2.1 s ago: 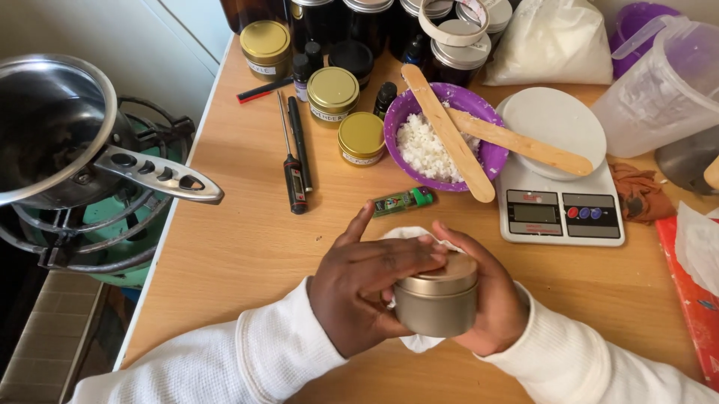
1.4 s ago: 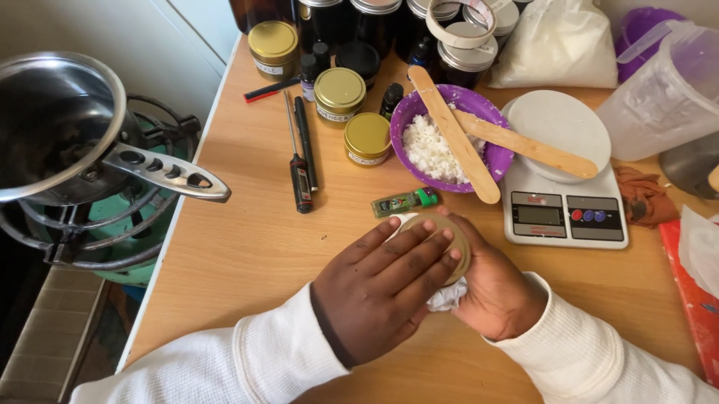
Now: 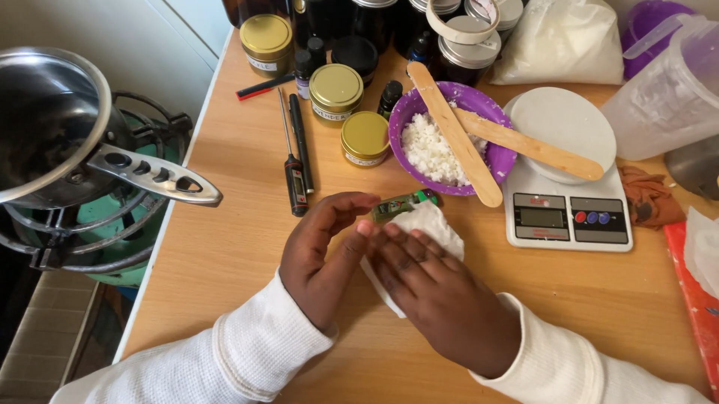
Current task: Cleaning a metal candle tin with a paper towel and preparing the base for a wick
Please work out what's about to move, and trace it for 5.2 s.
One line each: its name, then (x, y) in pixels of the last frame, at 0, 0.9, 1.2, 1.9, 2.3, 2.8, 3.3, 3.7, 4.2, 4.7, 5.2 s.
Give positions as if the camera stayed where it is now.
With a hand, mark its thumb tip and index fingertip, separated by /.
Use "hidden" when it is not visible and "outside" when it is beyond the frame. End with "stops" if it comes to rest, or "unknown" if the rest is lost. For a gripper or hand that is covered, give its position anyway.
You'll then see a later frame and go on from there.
white paper towel: (418, 245) (401, 298) (402, 315) (440, 308) (428, 351) (393, 403) (342, 346) (352, 341) (367, 335) (385, 382) (385, 382)
roll of masking tape: (462, 16) (462, 16) (462, 16) (462, 16) (462, 16) (462, 16) (462, 16) (473, 9) outside (368, 201) (327, 206)
left hand: (365, 224)/(373, 201) (403, 289)/(419, 248) (416, 310)/(418, 282) (416, 320)/(412, 226) (392, 329)/(397, 219) (300, 193)/(306, 146) (359, 116)/(353, 112) (405, 33)/(470, 1) (461, 2)/outside (404, 233)/(395, 234) (361, 232)/(353, 234)
right hand: (407, 285)/(370, 244) (466, 345)/(419, 297) (422, 301)/(408, 256) (452, 295)/(433, 260) (429, 324)/(437, 315) (426, 368)/(450, 363) (390, 359)/(410, 354) (398, 349)/(399, 351) (405, 341)/(406, 350) (454, 291)/(449, 288) (423, 286)/(436, 225)

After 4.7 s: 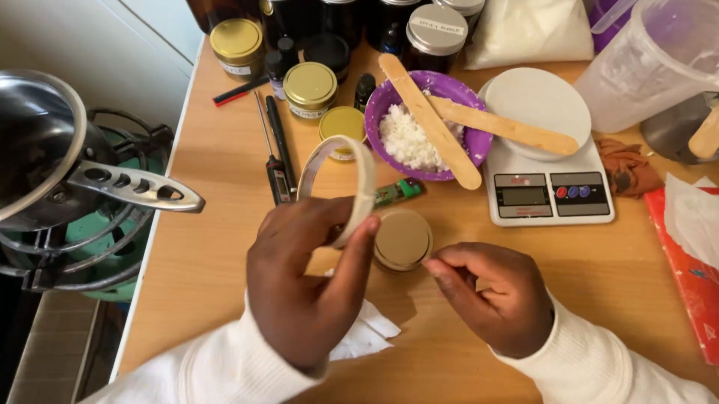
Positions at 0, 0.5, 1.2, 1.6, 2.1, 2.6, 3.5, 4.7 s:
bronze metal candle tin: (401, 239) (401, 246) (440, 237) stops
roll of masking tape: (336, 191) (297, 204) (358, 235) (376, 257) (382, 260) (371, 246) (382, 250) (384, 259)
left hand: (372, 218)/(364, 220) (335, 222)/(328, 225) (380, 257)/(376, 249) (409, 290)/(403, 294) (397, 290)/(374, 307) (388, 278)/(403, 265) (392, 290)/(410, 277) (396, 287)/(388, 301)
right hand: (434, 273)/(430, 271) (406, 271)/(414, 212) (477, 218)/(479, 212) (420, 280)/(418, 259) (424, 272)/(425, 271) (430, 276)/(430, 257) (423, 273)/(423, 275) (423, 278)/(424, 280)

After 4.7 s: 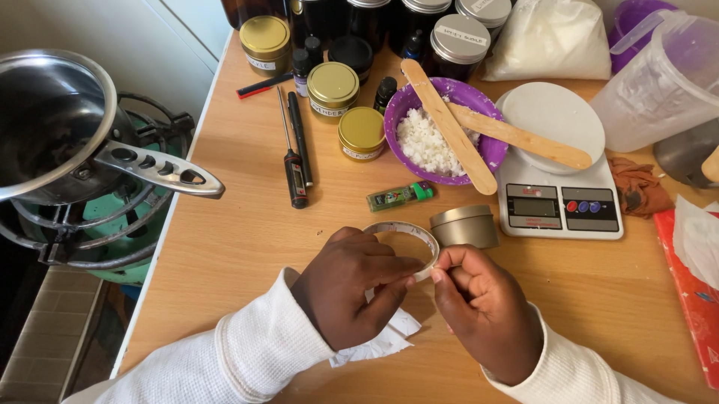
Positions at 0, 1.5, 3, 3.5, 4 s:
roll of masking tape: (400, 252) (394, 251) (396, 277) (398, 279) (398, 289)
left hand: (412, 280)/(402, 294) (403, 287)/(421, 274) (414, 297)/(414, 312) (413, 298)/(408, 313) (402, 283)/(407, 301)
right hand: (435, 276)/(436, 278) (436, 290)/(431, 279) (418, 304)/(423, 300) (419, 303)/(424, 301) (431, 295)/(428, 288)

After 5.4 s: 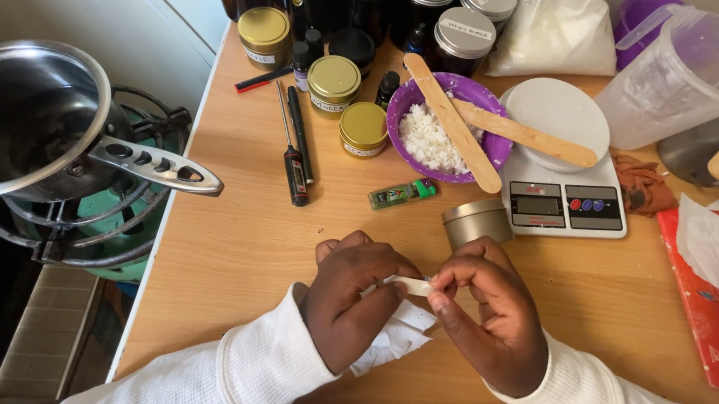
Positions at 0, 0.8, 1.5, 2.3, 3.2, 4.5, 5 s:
roll of masking tape: (402, 288) (404, 291) (407, 294) (411, 297) (412, 301) (425, 295) (432, 298)
left hand: (400, 288)/(420, 294) (404, 290)/(423, 299) (407, 288)/(424, 299) (405, 291)/(421, 301) (402, 286)/(420, 292) (416, 305)/(439, 297) (449, 345)/(442, 318)
right hand: (440, 295)/(437, 288) (435, 302)/(437, 299) (440, 308)/(439, 303) (440, 308)/(440, 308) (450, 322)/(449, 321) (479, 228)/(512, 254) (467, 313)/(471, 300)

